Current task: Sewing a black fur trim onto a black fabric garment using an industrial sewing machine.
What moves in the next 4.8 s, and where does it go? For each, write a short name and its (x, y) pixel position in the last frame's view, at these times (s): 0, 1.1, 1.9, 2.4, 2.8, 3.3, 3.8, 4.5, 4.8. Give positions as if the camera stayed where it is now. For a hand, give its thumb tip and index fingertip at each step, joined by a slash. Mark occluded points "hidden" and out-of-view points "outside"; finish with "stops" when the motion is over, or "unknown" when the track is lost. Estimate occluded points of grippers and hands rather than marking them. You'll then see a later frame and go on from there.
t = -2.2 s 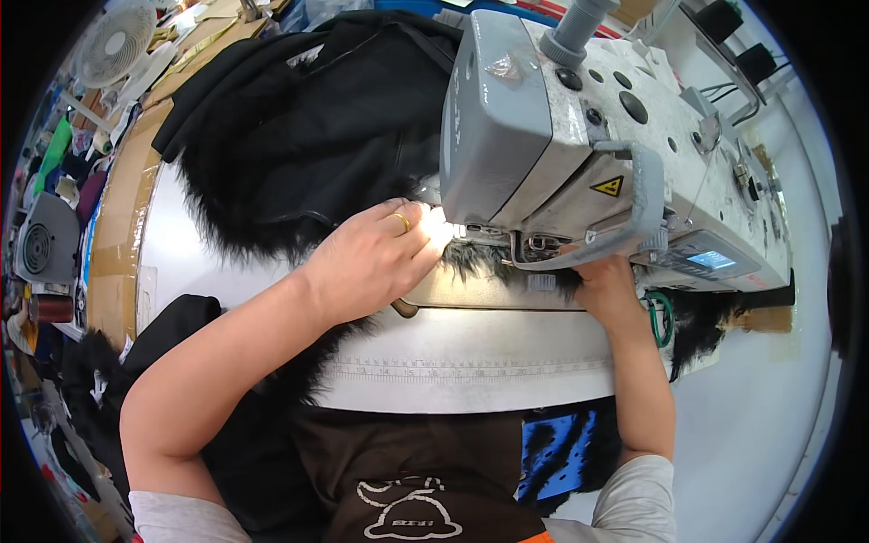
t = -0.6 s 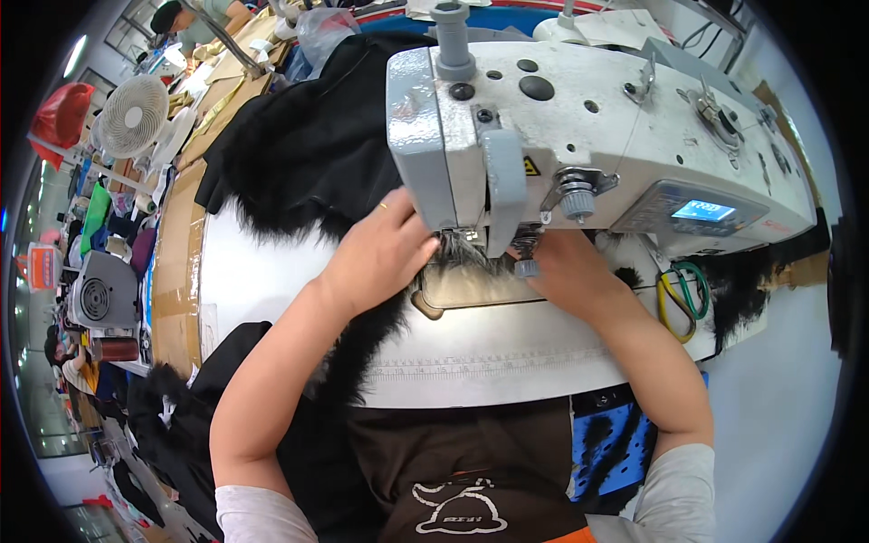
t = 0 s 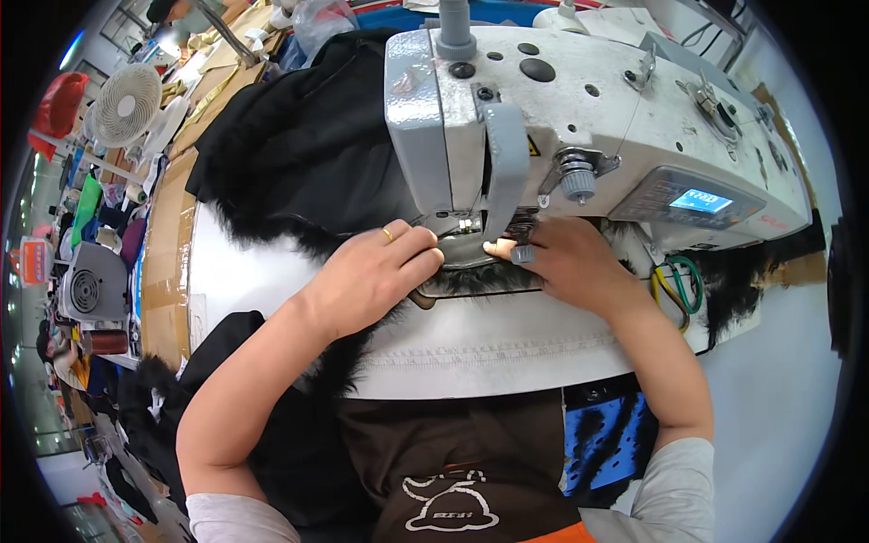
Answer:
black garment with fur trim: (310, 156) (322, 164) (330, 165) (332, 160) (333, 156) (334, 154) (330, 159) (315, 172) (314, 175)
left hand: (416, 278)/(431, 262) (408, 278)/(423, 251) (422, 273)/(445, 246) (429, 259)/(448, 240) (429, 256)/(442, 245) (433, 251)/(449, 232) (397, 253)/(422, 225) (391, 261)/(404, 234) (398, 273)/(428, 239)
right hand: (532, 263)/(495, 246) (540, 276)/(497, 262) (561, 263)/(527, 242) (577, 261)/(533, 231) (578, 259)/(543, 230) (548, 248)/(535, 235) (522, 261)/(509, 240) (537, 257)/(520, 241) (539, 264)/(522, 247)

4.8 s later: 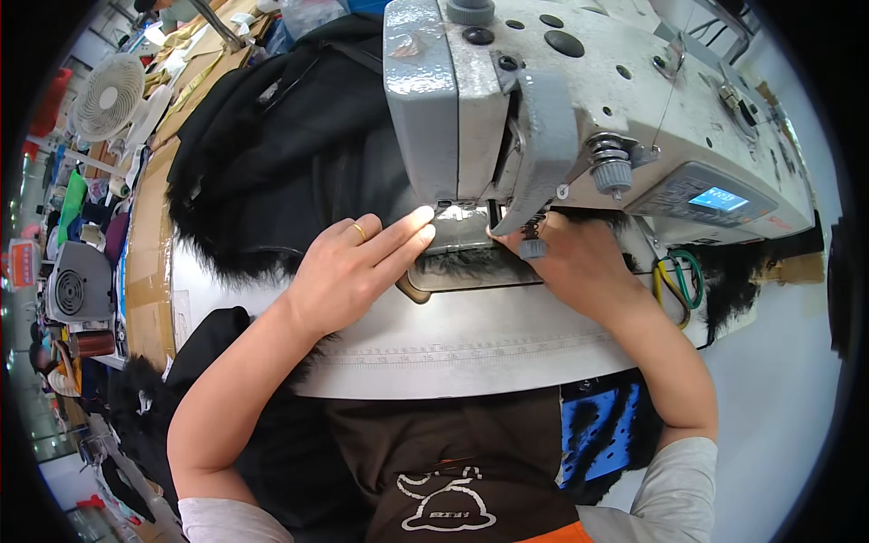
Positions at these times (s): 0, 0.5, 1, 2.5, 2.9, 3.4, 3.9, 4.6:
black garment with fur trim: (299, 160) (306, 163) (308, 158) (316, 153) (318, 159) (314, 161) (320, 158) (323, 155)
left hand: (389, 263)/(421, 227) (388, 271)/(424, 236) (409, 251)/(444, 221) (404, 248)/(436, 219) (401, 263)/(426, 233) (420, 255)/(446, 228) (420, 249)/(441, 223) (421, 244)/(440, 224)
right hand: (537, 254)/(519, 236) (547, 258)/(531, 246) (577, 243)/(533, 220) (533, 250)/(500, 229) (539, 256)/(491, 242) (568, 259)/(527, 237) (571, 252)/(534, 228) (573, 255)/(545, 233)

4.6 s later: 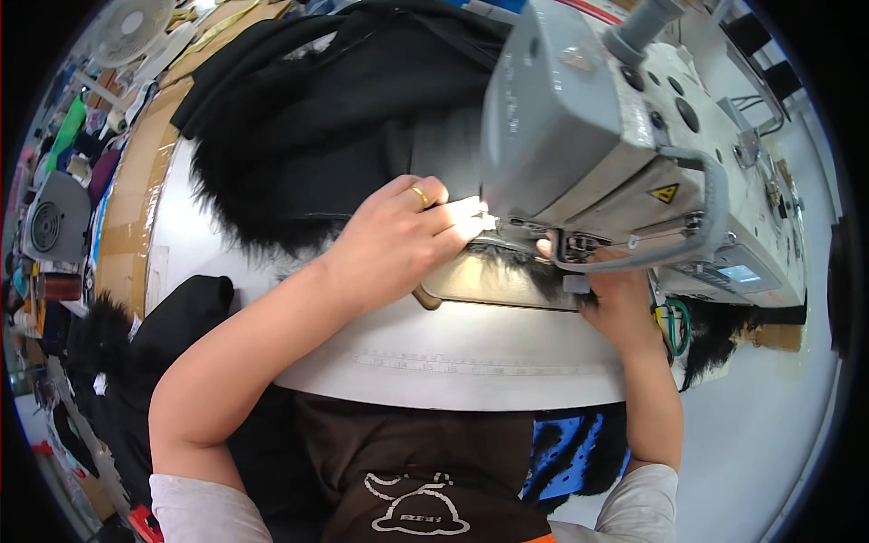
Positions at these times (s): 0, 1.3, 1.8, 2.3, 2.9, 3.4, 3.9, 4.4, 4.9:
black garment with fur trim: (350, 129) (353, 130) (375, 119) (384, 116) (354, 124) (342, 115) (346, 123) (355, 131) (358, 132)
left hand: (436, 246)/(460, 230) (395, 195)/(394, 171) (480, 103)/(493, 95) (456, 120)/(466, 106) (381, 194)/(388, 163) (414, 237)/(448, 216) (410, 242)/(439, 223) (432, 254)/(458, 233) (437, 248)/(466, 227)
right hand: (578, 285)/(558, 259) (566, 268)/(551, 253) (555, 273)/(532, 259) (552, 296)/(534, 278) (566, 279)/(554, 254) (530, 267)/(509, 233) (536, 267)/(527, 251) (563, 274)/(543, 247) (569, 275)/(550, 255)

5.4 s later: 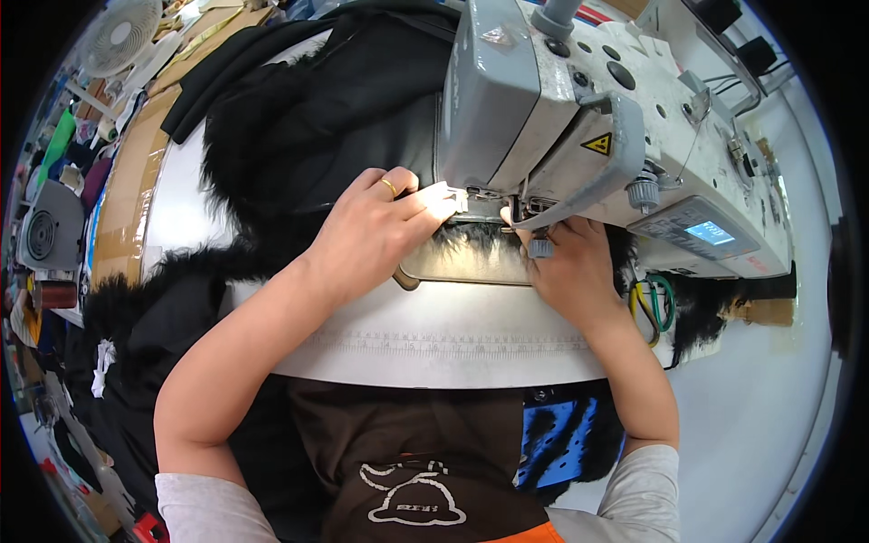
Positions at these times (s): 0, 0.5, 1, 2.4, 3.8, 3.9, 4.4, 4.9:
black garment with fur trim: (339, 129) (337, 132) (327, 128) (351, 135) (346, 130) (341, 128) (355, 129) (372, 127)
left hand: (414, 230)/(439, 211) (399, 239)/(422, 218) (389, 241)/(421, 219) (419, 236)/(445, 214) (395, 232)/(424, 213) (393, 234)/(419, 215) (402, 246)/(430, 223) (416, 243)/(439, 223)
right hand: (535, 246)/(519, 225) (520, 242)/(506, 229) (522, 246)/(510, 229) (567, 244)/(547, 222) (536, 246)/(516, 226) (538, 250)/(514, 229) (566, 249)/(535, 224) (583, 243)/(567, 225)

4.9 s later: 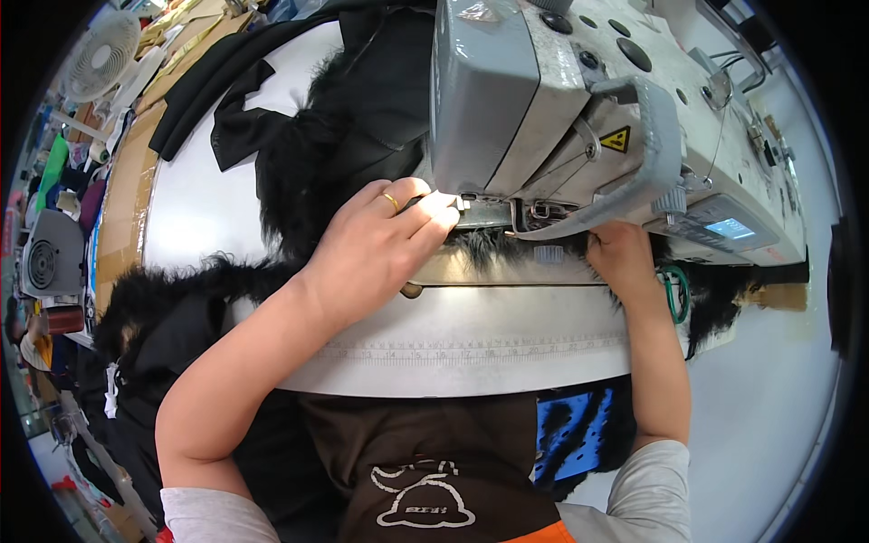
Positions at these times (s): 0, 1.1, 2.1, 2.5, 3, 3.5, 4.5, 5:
black garment with fur trim: (360, 129) (359, 120) (350, 129) (348, 133) (331, 134) (349, 134) (361, 130) (365, 126)
left hand: (414, 246)/(437, 224) (424, 216)/(437, 197) (409, 236)/(428, 212) (401, 255)/(426, 226) (401, 246)/(425, 219) (411, 239)/(435, 218) (416, 242)/(422, 232) (417, 231)/(437, 211)
right hand: (589, 233)/(572, 215) (542, 240)/(526, 224) (528, 242)/(519, 231) (529, 244)/(517, 234) (555, 243)/(519, 219) (582, 245)/(535, 210) (589, 258)/(543, 219) (589, 250)/(546, 216)

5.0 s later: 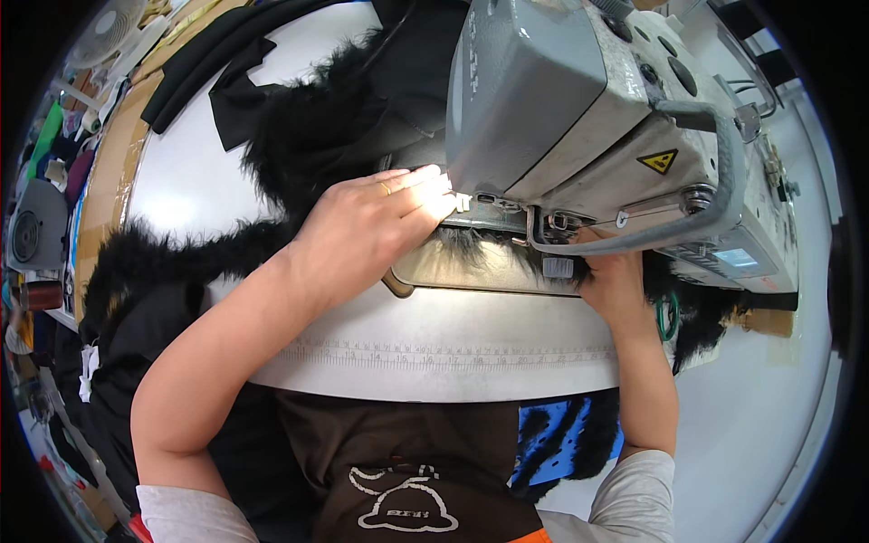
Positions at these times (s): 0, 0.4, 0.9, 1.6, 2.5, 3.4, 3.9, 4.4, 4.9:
black garment with fur trim: (367, 111) (371, 108) (370, 110) (377, 111) (380, 103) (382, 112) (388, 100) (390, 96) (392, 93)
left hand: (412, 228)/(435, 208) (411, 231)/(426, 215) (400, 238)/(431, 217) (405, 231)/(445, 211) (403, 231)/(439, 206) (406, 234)/(439, 211) (410, 225)/(447, 202) (417, 226)/(452, 205) (422, 245)/(442, 223)
right hand: (585, 261)/(546, 223) (541, 246)/(518, 226) (557, 260)/(527, 227) (577, 262)/(547, 233) (550, 236)/(522, 214) (572, 244)/(543, 217) (585, 246)/(548, 211) (524, 259)/(514, 221) (532, 208)/(484, 200)

